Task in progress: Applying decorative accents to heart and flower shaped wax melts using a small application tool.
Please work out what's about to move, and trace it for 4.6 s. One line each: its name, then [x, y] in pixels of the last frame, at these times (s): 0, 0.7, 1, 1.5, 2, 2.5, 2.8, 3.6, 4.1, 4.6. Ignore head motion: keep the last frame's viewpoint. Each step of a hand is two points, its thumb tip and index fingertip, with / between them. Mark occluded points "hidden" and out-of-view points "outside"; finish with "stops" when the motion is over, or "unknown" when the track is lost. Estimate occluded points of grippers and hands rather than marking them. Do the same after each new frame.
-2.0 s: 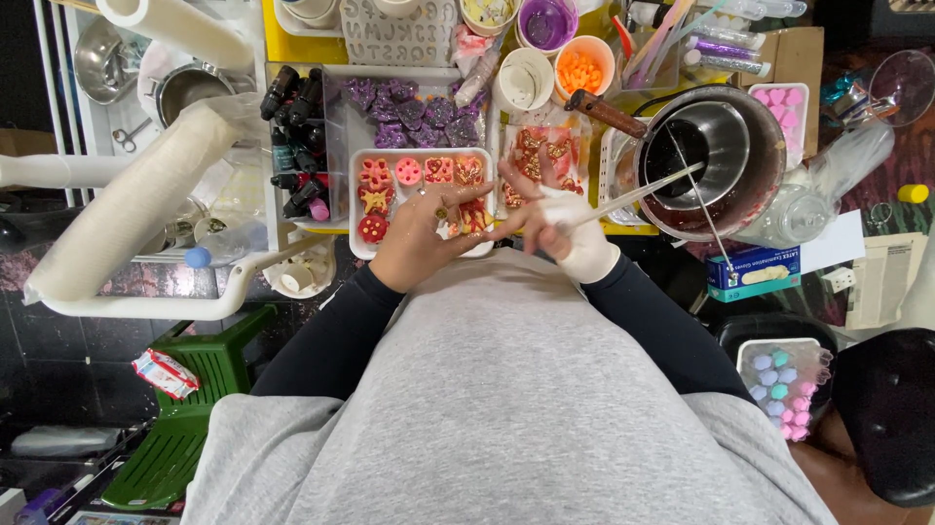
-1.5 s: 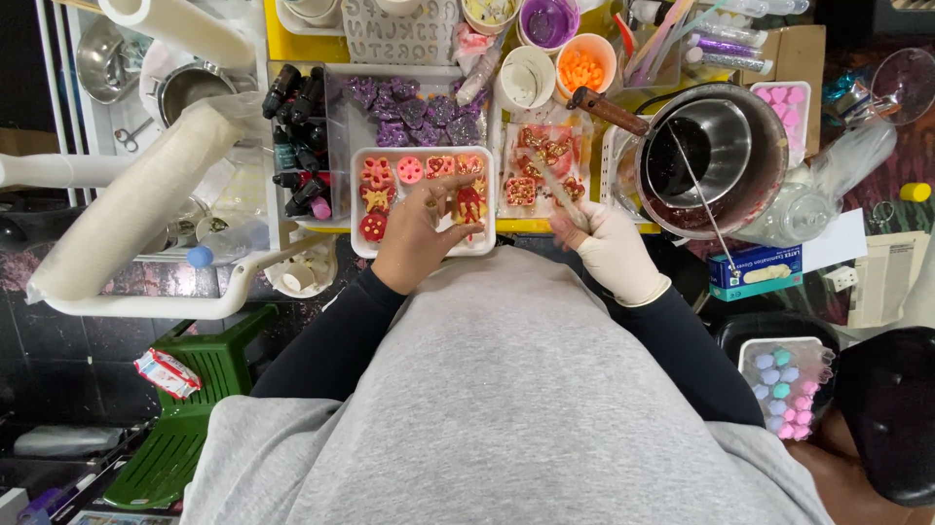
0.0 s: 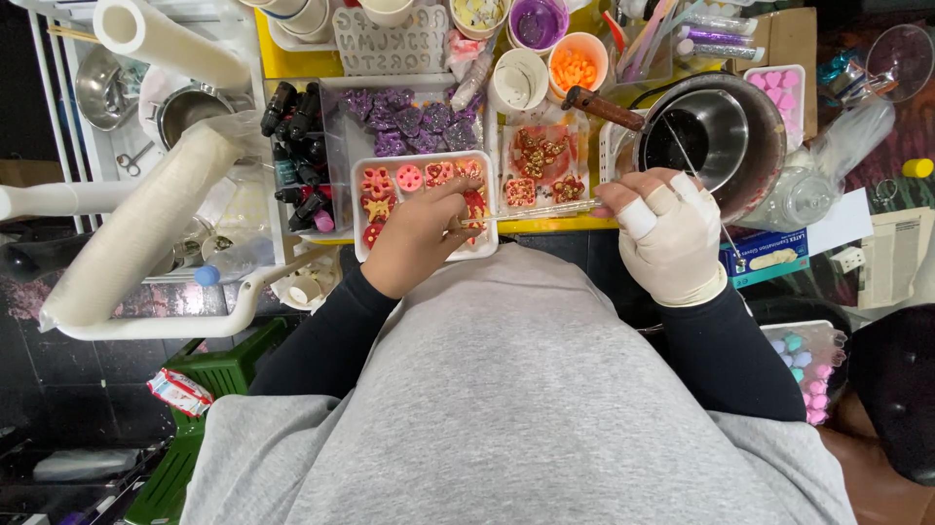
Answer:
thin clear-handled brush: [548, 210] [536, 217] [528, 216] [539, 213] [551, 195] [541, 200] [540, 205] [536, 201] stops
red wax melt with gold streaks: [473, 204] [472, 207] [471, 207] [467, 204] [461, 196] [457, 195] [451, 193] [450, 197] stops
left hand: [474, 236]/[444, 229] [468, 231]/[452, 227] [467, 232]/[454, 227] [460, 227]/[447, 222] [464, 220]/[434, 213] [463, 219]/[435, 212] [454, 217]/[429, 209] [455, 223]/[430, 212] [452, 224]/[425, 214] [450, 226]/[446, 187]
right hand: [614, 208]/[604, 191] [580, 222]/[566, 207] [566, 217]/[553, 194] [579, 212]/[574, 188] [613, 209]/[606, 188] [584, 213]/[575, 193] [590, 214]/[580, 199] [583, 210]/[574, 198] [584, 210]/[566, 192] [584, 211]/[563, 194]

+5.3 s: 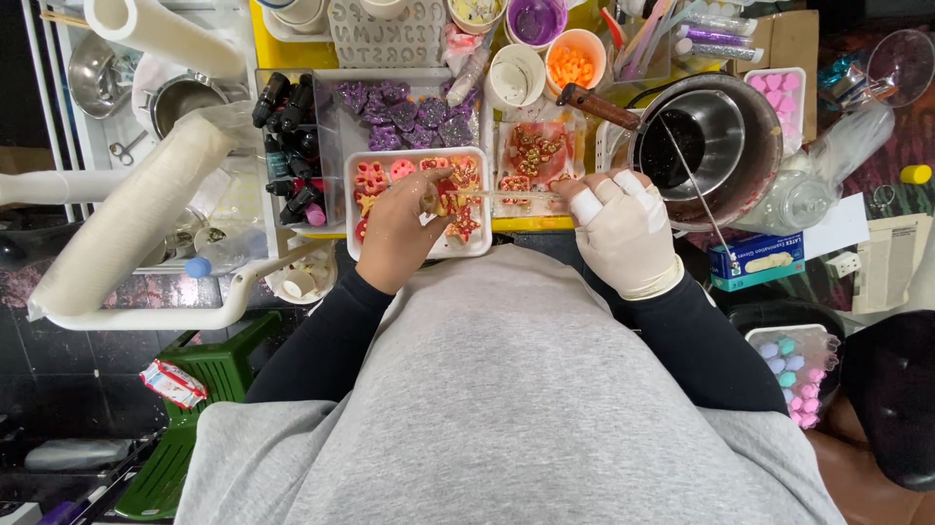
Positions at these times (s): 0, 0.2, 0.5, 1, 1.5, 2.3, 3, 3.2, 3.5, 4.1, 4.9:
thin clear-handled brush: [535, 195] [534, 197] [534, 200] [535, 203] [535, 203] [528, 209] [519, 217] [517, 213] [514, 217] [556, 198] [534, 209]
red wax melt with gold streaks: [446, 191] [445, 191] [442, 190] [444, 185] [445, 185] [446, 185] [443, 188] [441, 189] [440, 192] [423, 209] [420, 205]
left hand: [451, 220]/[446, 183] [451, 218]/[445, 177] [449, 214]/[421, 204] [452, 212]/[428, 202] [453, 209]/[427, 201] [454, 210]/[422, 202] [453, 213]/[423, 200] [452, 213]/[418, 205] [452, 214]/[415, 207] [429, 229]/[400, 218] [402, 202]/[389, 189]
right hand: [579, 204]/[560, 186] [585, 212]/[562, 192] [590, 212]/[569, 193] [594, 220]/[573, 204] [602, 220]/[579, 203] [585, 224]/[567, 209] [572, 223]/[553, 210] [564, 225]/[549, 207] [566, 229]/[547, 212] [582, 216]/[590, 201] [560, 225]/[566, 210]

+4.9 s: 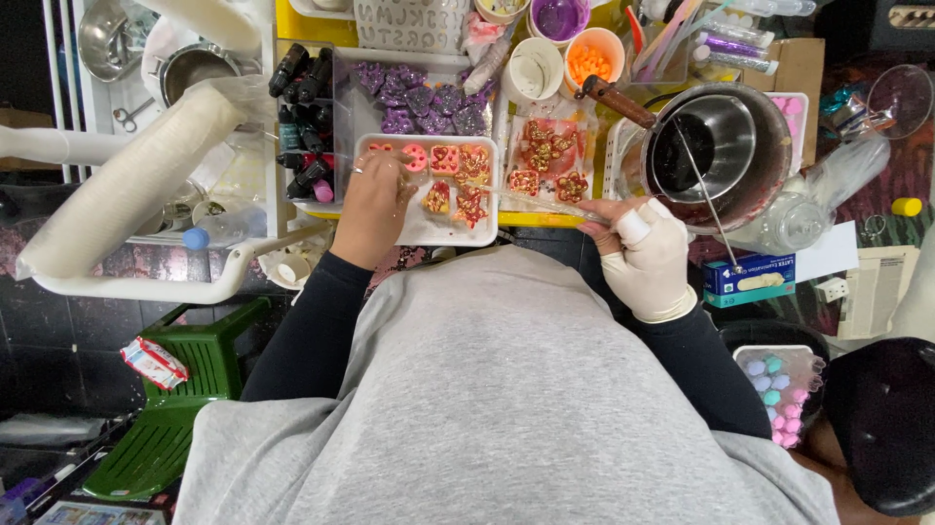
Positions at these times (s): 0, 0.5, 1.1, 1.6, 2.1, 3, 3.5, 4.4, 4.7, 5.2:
thin clear-handled brush: [552, 206] [537, 217] [552, 197] [554, 204] [549, 201] [554, 198] [552, 194] [539, 202] [540, 200] [535, 207]
round pink wax melt: [413, 157] [412, 160] [432, 178] [461, 197] stops
left hand: [412, 190]/[401, 176] [417, 174]/[398, 154] [438, 199]/[403, 188] [462, 221]/[437, 201] [462, 214]/[436, 198] [469, 212]/[455, 182] [470, 218]/[443, 197] [468, 220]/[444, 201] [461, 217]/[441, 199] [460, 220]/[438, 204]
right hand: [578, 223]/[586, 209] [569, 235]/[573, 212] [589, 212]/[592, 197] [619, 218]/[602, 200] [596, 220]/[591, 200] [597, 212]/[598, 197] [592, 220]/[598, 206] [585, 224]/[575, 208] [574, 229]/[577, 200] [573, 225]/[575, 207]

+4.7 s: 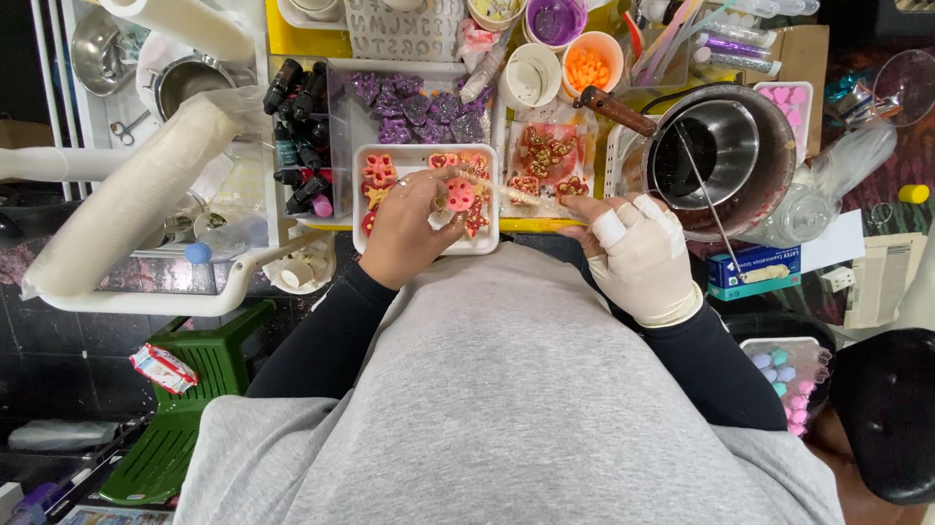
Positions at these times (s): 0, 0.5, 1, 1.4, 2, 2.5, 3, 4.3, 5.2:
thin clear-handled brush: [535, 200] [530, 207] [539, 215] [536, 214] [534, 220] [533, 215] [548, 193] [530, 196] [532, 197]
round pink wax melt: [459, 194] [457, 198] [464, 202] hidden hidden hidden [455, 189] [441, 185] [442, 181]
left hand: [458, 219]/[437, 202] [457, 222]/[435, 207] [457, 226]/[446, 210] [456, 228]/[451, 211] [473, 229]/[472, 206] [468, 226]/[459, 211] [452, 212]/[437, 196] [450, 202]/[420, 191] [449, 202]/[422, 189]
right hand: [570, 228]/[572, 199] [569, 224]/[571, 207] [616, 222]/[592, 205] [604, 222]/[576, 207] [573, 220]/[561, 209] [580, 218]/[563, 197] [615, 209]/[595, 182] [592, 210]/[575, 191] [586, 209]/[569, 192]

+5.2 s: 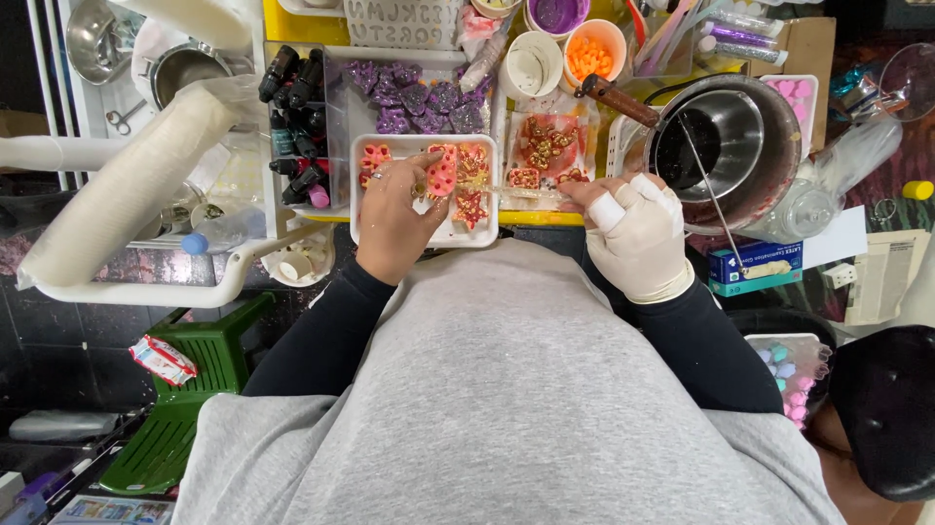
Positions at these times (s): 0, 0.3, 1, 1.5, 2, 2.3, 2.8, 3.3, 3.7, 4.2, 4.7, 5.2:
round pink wax melt: [441, 176] [442, 179] [439, 177] [440, 181] [431, 197] [428, 215] [437, 217] [442, 220] [442, 220] [442, 220] hidden hidden
round red dotted wax melt: hidden hidden hidden hidden hidden hidden hidden [383, 215] [384, 218] [389, 224] [435, 198] [456, 194]
left hand: [448, 198]/[421, 185] [447, 198]/[423, 184] [445, 196]/[420, 181] [451, 202]/[427, 179] [440, 216]/[412, 200] [437, 231]/[417, 206] [450, 235]/[423, 214] [391, 223]/[370, 204] [399, 233]/[366, 207] [402, 236]/[375, 213] [448, 217]/[415, 204] [457, 216]/[445, 192]
right hand: [586, 205]/[568, 188] [588, 204]/[565, 185] [579, 208]/[564, 192] [585, 210]/[566, 195] [572, 203]/[577, 189] [562, 209]/[568, 194] [572, 217]/[577, 201] [573, 214]/[577, 199] [568, 215]/[573, 200] [570, 215]/[576, 199] [575, 221]/[582, 201] [586, 223]/[583, 201]

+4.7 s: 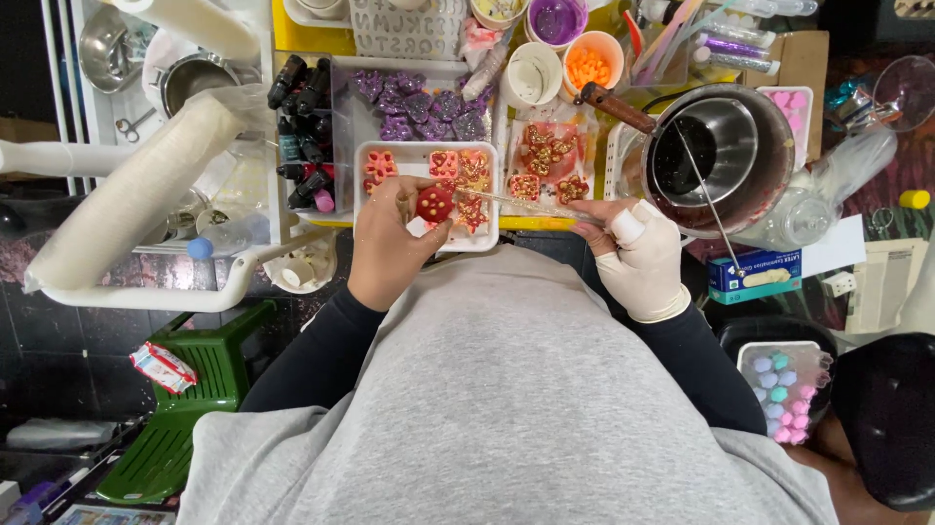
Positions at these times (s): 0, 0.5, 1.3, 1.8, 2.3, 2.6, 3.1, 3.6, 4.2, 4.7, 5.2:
round red dotted wax melt: [434, 203] [454, 198] [437, 196] [436, 195] [432, 190] [431, 191] [433, 192] [434, 192] stops
left hand: [447, 222]/[414, 209] [456, 220]/[444, 197] [441, 213]/[427, 188] [439, 214]/[430, 180] [445, 207]/[426, 173] [446, 206]/[425, 174] [447, 207]/[425, 183] [447, 210]/[432, 176] [449, 217]/[411, 207] [445, 217]/[417, 203] [449, 215]/[436, 177]
right hand: [571, 225]/[578, 206] [582, 227]/[579, 206] [589, 221]/[570, 202] [575, 223]/[565, 208] [579, 222]/[565, 206] [585, 220]/[566, 202] stops

